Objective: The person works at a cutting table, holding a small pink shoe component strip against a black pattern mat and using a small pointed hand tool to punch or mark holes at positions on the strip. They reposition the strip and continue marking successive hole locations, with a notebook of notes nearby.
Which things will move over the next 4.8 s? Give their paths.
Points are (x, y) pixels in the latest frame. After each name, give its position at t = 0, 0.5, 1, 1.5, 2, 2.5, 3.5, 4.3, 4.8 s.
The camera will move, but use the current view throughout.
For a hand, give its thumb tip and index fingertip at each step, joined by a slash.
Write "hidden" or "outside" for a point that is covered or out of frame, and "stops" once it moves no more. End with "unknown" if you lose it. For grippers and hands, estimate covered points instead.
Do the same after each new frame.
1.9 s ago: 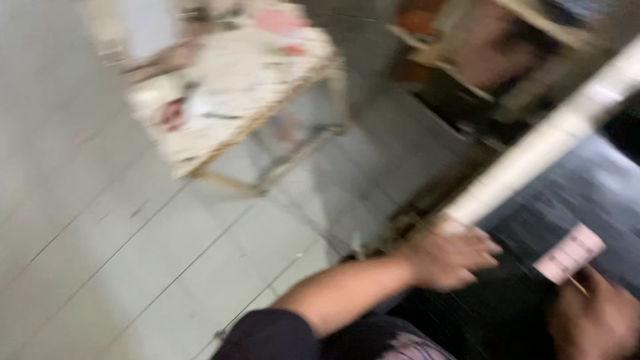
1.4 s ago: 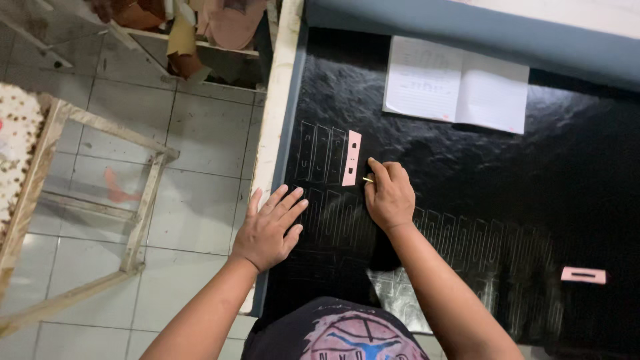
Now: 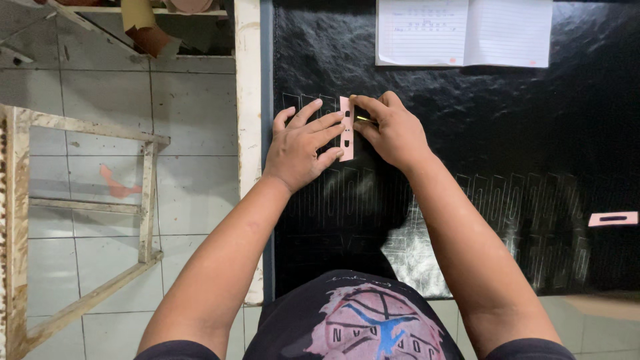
thin gold marking tool: (364, 119) (364, 126) (365, 130) (366, 132) (363, 131) (368, 115) (343, 96) (358, 159) (345, 163)
left hand: (340, 154)/(343, 127) (333, 146)/(342, 130) (339, 155)/(342, 128) (340, 155)/(341, 128) (342, 154)/(342, 126) (341, 156)/(342, 133) (342, 157)/(346, 143) (343, 155)/(343, 138) (330, 149)/(342, 140)
right hand: (355, 124)/(354, 96) (352, 156)/(354, 100) (351, 163)/(353, 106) (351, 163)/(354, 107) (351, 163)/(352, 106) (358, 136)/(361, 109) (341, 89)/(342, 87) (361, 164)/(362, 160) (351, 171)/(348, 164)

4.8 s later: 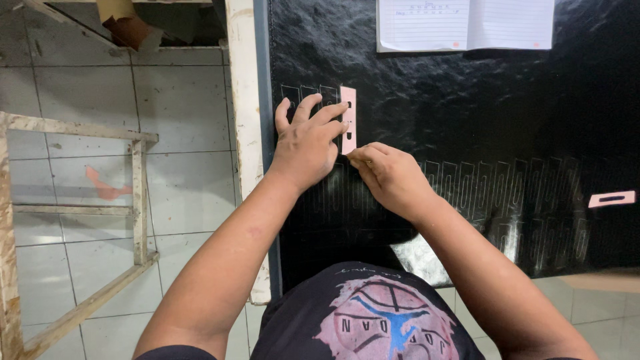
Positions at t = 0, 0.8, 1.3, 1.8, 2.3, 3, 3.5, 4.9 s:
pink template strip with two holes: (349, 121) (349, 121) (349, 120) (349, 121) (348, 121) (347, 121) (367, 124) (365, 121)
thin gold marking tool: (349, 156) (357, 138) (363, 124) (356, 122) (359, 105) (392, 105) (387, 141) hidden
left hand: (332, 142)/(344, 131) (347, 150)/(344, 109) (347, 151)/(344, 133) (348, 150)/(344, 133) (345, 151)/(345, 134) (341, 149)/(341, 118) (359, 151)/(359, 110) (357, 145)/(357, 110)
right hand: (355, 164)/(352, 157) (360, 140)/(361, 135) (365, 126)/(366, 121) (360, 128)/(359, 122) (364, 108)/(365, 102) (382, 103)/(380, 102) (382, 153)/(384, 127) (369, 156)/(372, 122)

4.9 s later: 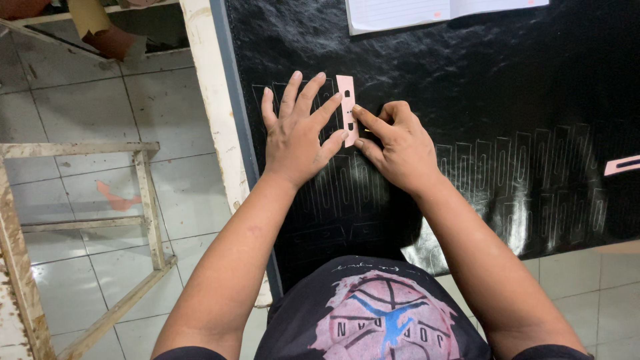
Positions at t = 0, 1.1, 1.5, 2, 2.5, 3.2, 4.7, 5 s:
thin gold marking tool: hidden hidden (349, 103) (353, 91) (357, 78) (364, 143) (357, 127) (361, 113)
left hand: (343, 136)/(339, 99) (345, 135)/(347, 116) (341, 135)/(347, 117) (340, 135)/(347, 115) (345, 134)/(348, 117) (345, 133)/(345, 126) stops
right hand: (357, 147)/(356, 111) (363, 137)/(359, 107) (349, 92)/(353, 90) (339, 73)/(338, 68) (359, 75)/(360, 70) (369, 150)/(369, 142) (363, 133)/(363, 126) (367, 118)/(369, 112)

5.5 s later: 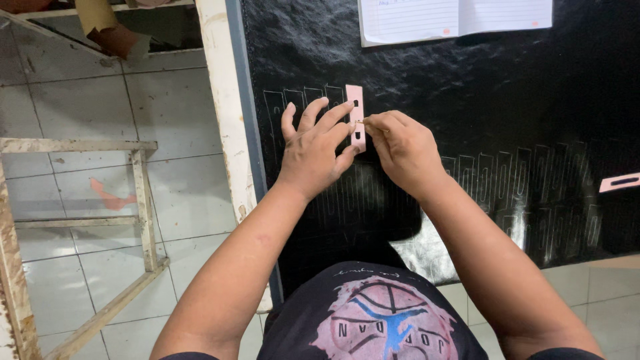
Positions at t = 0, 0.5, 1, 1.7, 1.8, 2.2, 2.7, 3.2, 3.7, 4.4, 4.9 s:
pink template strip with two holes: (357, 119) (357, 119) (357, 119) (371, 119) stops
thin gold marking tool: (363, 122) (365, 103) (362, 104) hidden hidden hidden hidden hidden (376, 113) (382, 120) (387, 125)
left hand: (359, 151)/(352, 134) (355, 150)/(353, 132) (353, 150)/(351, 133) (366, 153)/(361, 107) (367, 153)/(362, 108) (365, 144)/(363, 108) (367, 143)/(362, 107) (373, 147)/(374, 118) (374, 149)/(374, 121) stops
right hand: (369, 128)/(369, 122) (371, 109)/(373, 104) (368, 107)/(369, 102) (387, 150)/(391, 124) (384, 153)/(389, 126) (383, 152)/(384, 125) (381, 150)/(384, 124) (382, 150)/(384, 124) (380, 106)/(383, 103) (376, 83)/(377, 79) (393, 125)/(395, 122)

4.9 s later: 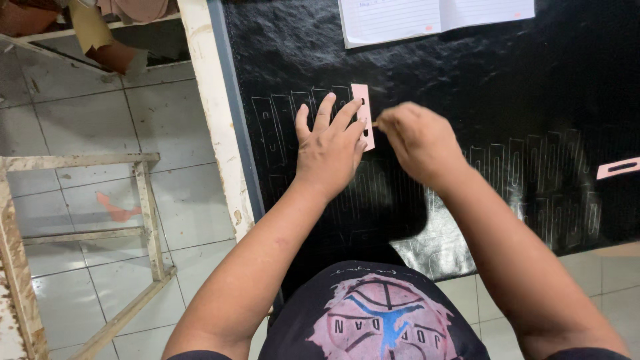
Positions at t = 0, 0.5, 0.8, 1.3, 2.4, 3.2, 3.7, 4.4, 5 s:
thin gold marking tool: (376, 124) (379, 149) (370, 155) (369, 119) (372, 102) (374, 132) (372, 134) (465, 242) (494, 266)
left hand: (364, 144)/(363, 124) (362, 144)/(360, 129) (349, 141)/(360, 126) (361, 148)/(357, 101) (361, 150)/(359, 125) (361, 149)/(359, 127) (361, 149)/(358, 127) (368, 139)/(363, 101) (368, 215)/(351, 181)
right hand: (382, 124)/(384, 120) (384, 157)/(384, 150) (375, 163)/(373, 155) (375, 124)/(376, 119) (379, 105)/(380, 99) (381, 129)/(384, 127) (377, 138)/(380, 133) (451, 249)/(464, 228) (488, 268)/(487, 254)

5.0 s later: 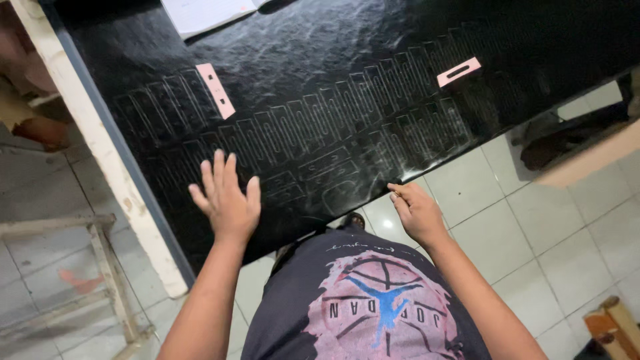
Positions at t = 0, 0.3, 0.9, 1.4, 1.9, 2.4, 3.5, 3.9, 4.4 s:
pink template strip with two holes: (216, 91) (216, 91) (216, 91) (233, 84) (237, 87) stops
thin gold marking tool: (396, 193) (416, 186) (377, 131) (264, 89) hidden hidden (243, 66) (223, 80) hidden
left hand: (256, 175)/(230, 149) (256, 194)/(233, 173) (239, 174)/(229, 161) (241, 107)/(221, 67) (243, 109)/(230, 80) (241, 105)/(230, 83) (243, 106)/(244, 101) (258, 102)/(233, 83) (240, 107)/(243, 98)
right hand: (391, 196)/(388, 185) (412, 189)/(407, 179) (375, 139)/(371, 128) (263, 100)/(250, 81) (253, 110)/(236, 71) (255, 114)/(238, 75) (233, 74)/(229, 65) (213, 73)/(221, 72) (193, 47)/(194, 45)

